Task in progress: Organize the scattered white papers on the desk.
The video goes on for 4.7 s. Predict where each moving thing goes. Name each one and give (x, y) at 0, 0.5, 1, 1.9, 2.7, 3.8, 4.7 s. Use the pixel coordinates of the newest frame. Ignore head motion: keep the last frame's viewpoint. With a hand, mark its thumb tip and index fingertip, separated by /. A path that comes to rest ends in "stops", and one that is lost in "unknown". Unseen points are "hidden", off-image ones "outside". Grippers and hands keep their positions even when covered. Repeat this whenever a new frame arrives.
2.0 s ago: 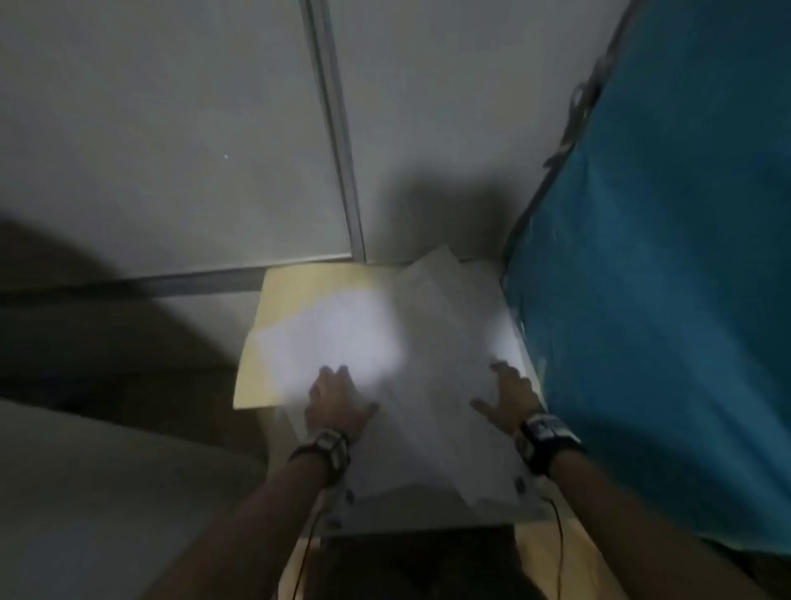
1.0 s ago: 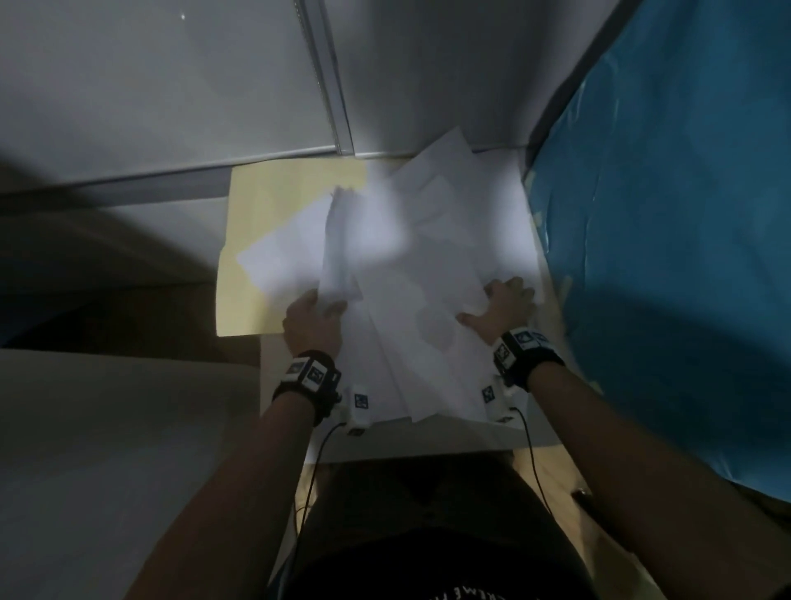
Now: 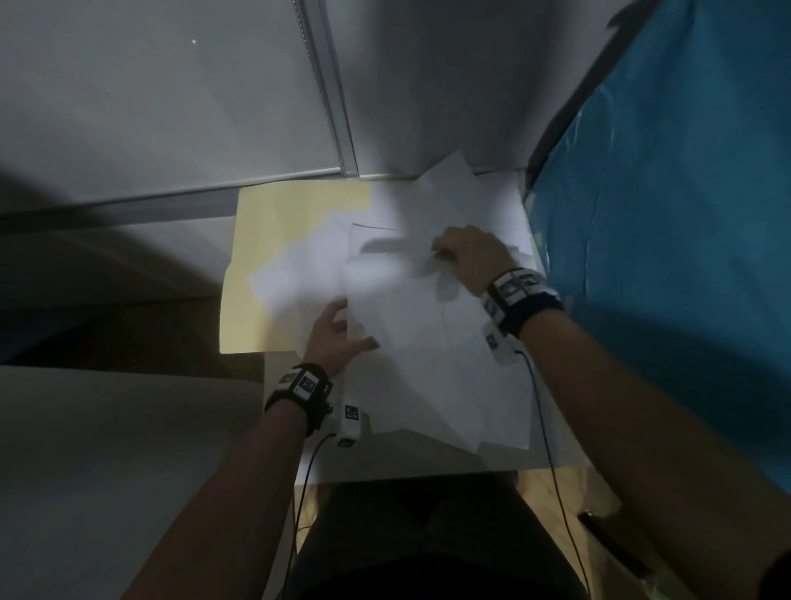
stack of white papers: (414, 328) (404, 310) (390, 313) (401, 314) (393, 315) (390, 282) (405, 333)
left hand: (385, 343)/(359, 304) (371, 328)/(333, 313) (370, 323)/(335, 317) (340, 342)/(332, 338) (353, 338)/(338, 333) (378, 325)/(352, 303) (349, 358)/(331, 353)
right hand: (442, 250)/(432, 249) (466, 198)/(453, 191) (437, 317)/(452, 324) (458, 264)/(499, 262) (528, 210)/(540, 197) (416, 304)/(421, 297) (469, 325)/(526, 328)

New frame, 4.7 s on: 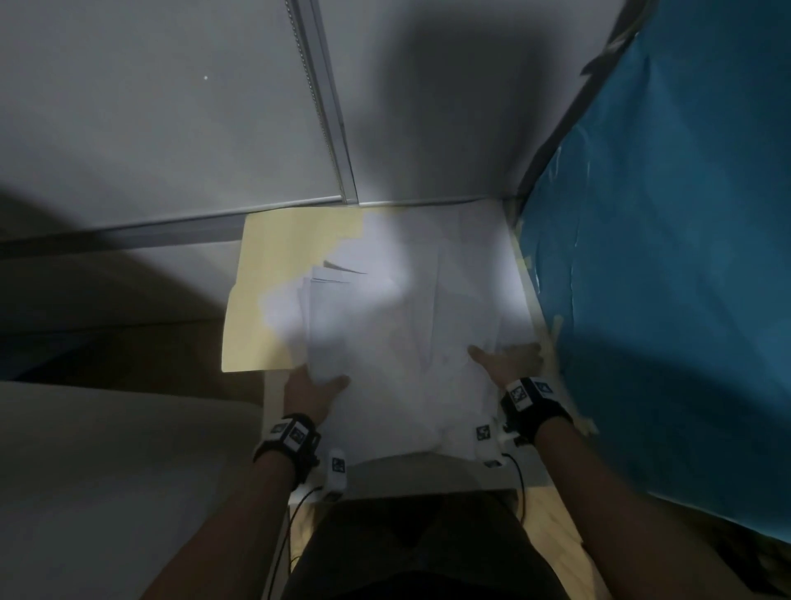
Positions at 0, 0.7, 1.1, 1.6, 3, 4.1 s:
stack of white papers: (402, 353) (401, 350) (398, 352) (410, 320) (406, 330) (386, 355)
left hand: (347, 376)/(329, 371) (368, 375)/(353, 366) (368, 374)/(334, 332) (335, 334)/(360, 345) (403, 348)/(390, 335) (347, 377)/(330, 371)
right hand: (463, 344)/(519, 347) (468, 319)/(478, 310) (568, 248)/(568, 264) (481, 315)/(490, 306) (426, 331)/(433, 317) (484, 318)/(522, 287)

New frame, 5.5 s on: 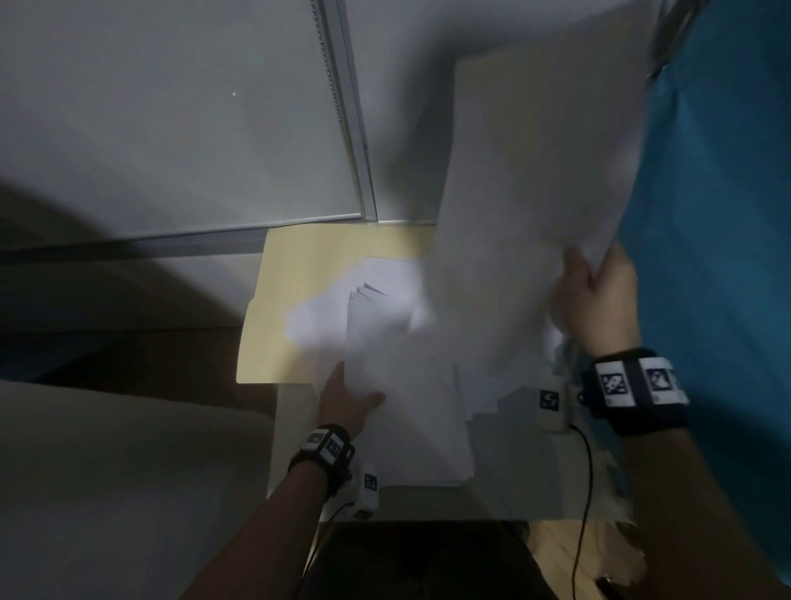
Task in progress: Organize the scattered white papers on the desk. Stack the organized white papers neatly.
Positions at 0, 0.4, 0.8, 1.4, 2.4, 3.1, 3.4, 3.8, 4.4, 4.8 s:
stack of white papers: (408, 377) (417, 372) (415, 364) (426, 330) (426, 362) (419, 354) (422, 363) (428, 355) (428, 274) (432, 290)
left hand: (383, 392)/(358, 365) (355, 349)/(368, 357) (388, 374)/(375, 354) (411, 342)/(394, 323) (381, 351)/(333, 350) (388, 368)/(369, 359) (402, 365)/(360, 347) (409, 364)/(364, 345) (396, 318)/(373, 298) (402, 317)/(370, 288)
right hand: (572, 246)/(581, 230) (456, 367)/(461, 361) (468, 345)/(491, 321) (440, 343)/(466, 302) (463, 346)/(493, 322) (457, 355)/(485, 333) (434, 355)/(483, 328) (449, 355)/(464, 339) (466, 304)/(486, 284) (459, 315)/(474, 296)

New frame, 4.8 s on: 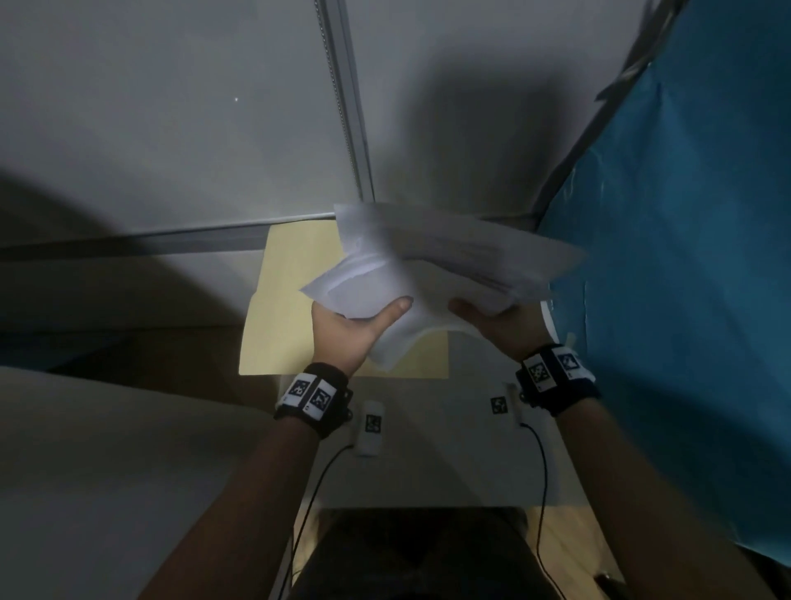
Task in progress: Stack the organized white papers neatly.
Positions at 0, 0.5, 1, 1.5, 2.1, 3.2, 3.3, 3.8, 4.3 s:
stack of white papers: (430, 278) (432, 266) (425, 276) (425, 291) (434, 351) (425, 294) (425, 308) (438, 331) (416, 301)
left hand: (401, 304)/(369, 278) (413, 305)/(387, 301) (410, 311)/(377, 284) (406, 328)/(382, 314) (399, 326)/(356, 323) (375, 322)/(351, 317) (375, 331)/(350, 325) (404, 339)/(374, 248) (386, 327)/(371, 311)
right hand: (456, 302)/(470, 284) (452, 300)/(465, 287) (431, 314)/(451, 284) (434, 331)/(449, 306) (468, 349)/(477, 343) (469, 315)/(494, 306) (464, 325)/(488, 320) (480, 318)/(485, 312) (454, 308)/(457, 288)

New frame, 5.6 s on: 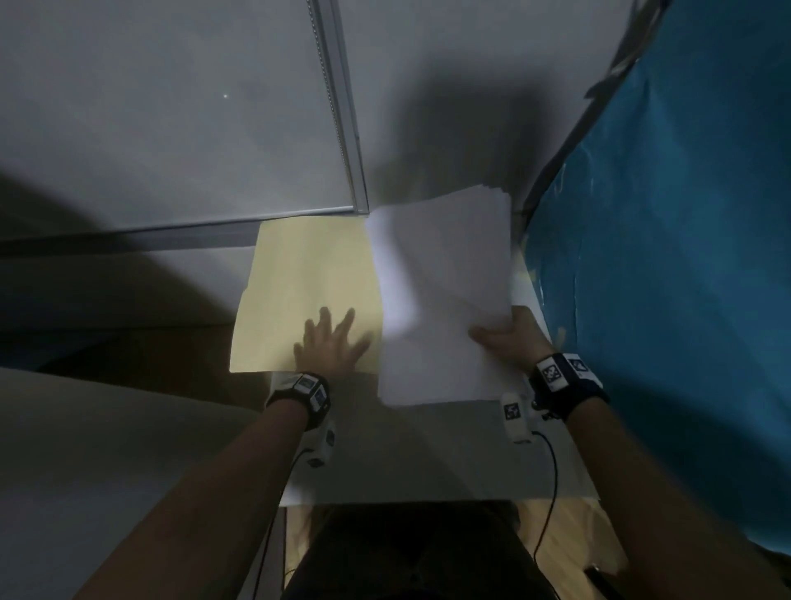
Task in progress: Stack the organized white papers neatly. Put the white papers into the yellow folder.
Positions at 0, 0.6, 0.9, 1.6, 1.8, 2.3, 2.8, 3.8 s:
stack of white papers: (445, 299) (456, 299) (459, 327) (451, 354) (451, 355) (455, 354) (497, 318) (393, 276)
yellow folder: (340, 293) (369, 324) (390, 363) (392, 365) (391, 364) (395, 366) (446, 358) (336, 295)
left hand: (374, 340)/(350, 310) (352, 363)/(339, 311) (384, 396)/(374, 347) (349, 385)/(291, 355) (351, 383)/(272, 362) (329, 301)/(343, 342) (413, 387)/(385, 349) (318, 331)/(290, 309)
right hand: (469, 329)/(480, 316) (477, 336)/(486, 320) (484, 360)/(495, 343) (494, 356)/(525, 351) (486, 363)/(525, 354) (491, 372)/(517, 351) (515, 324)/(503, 342) (387, 317)/(399, 311)

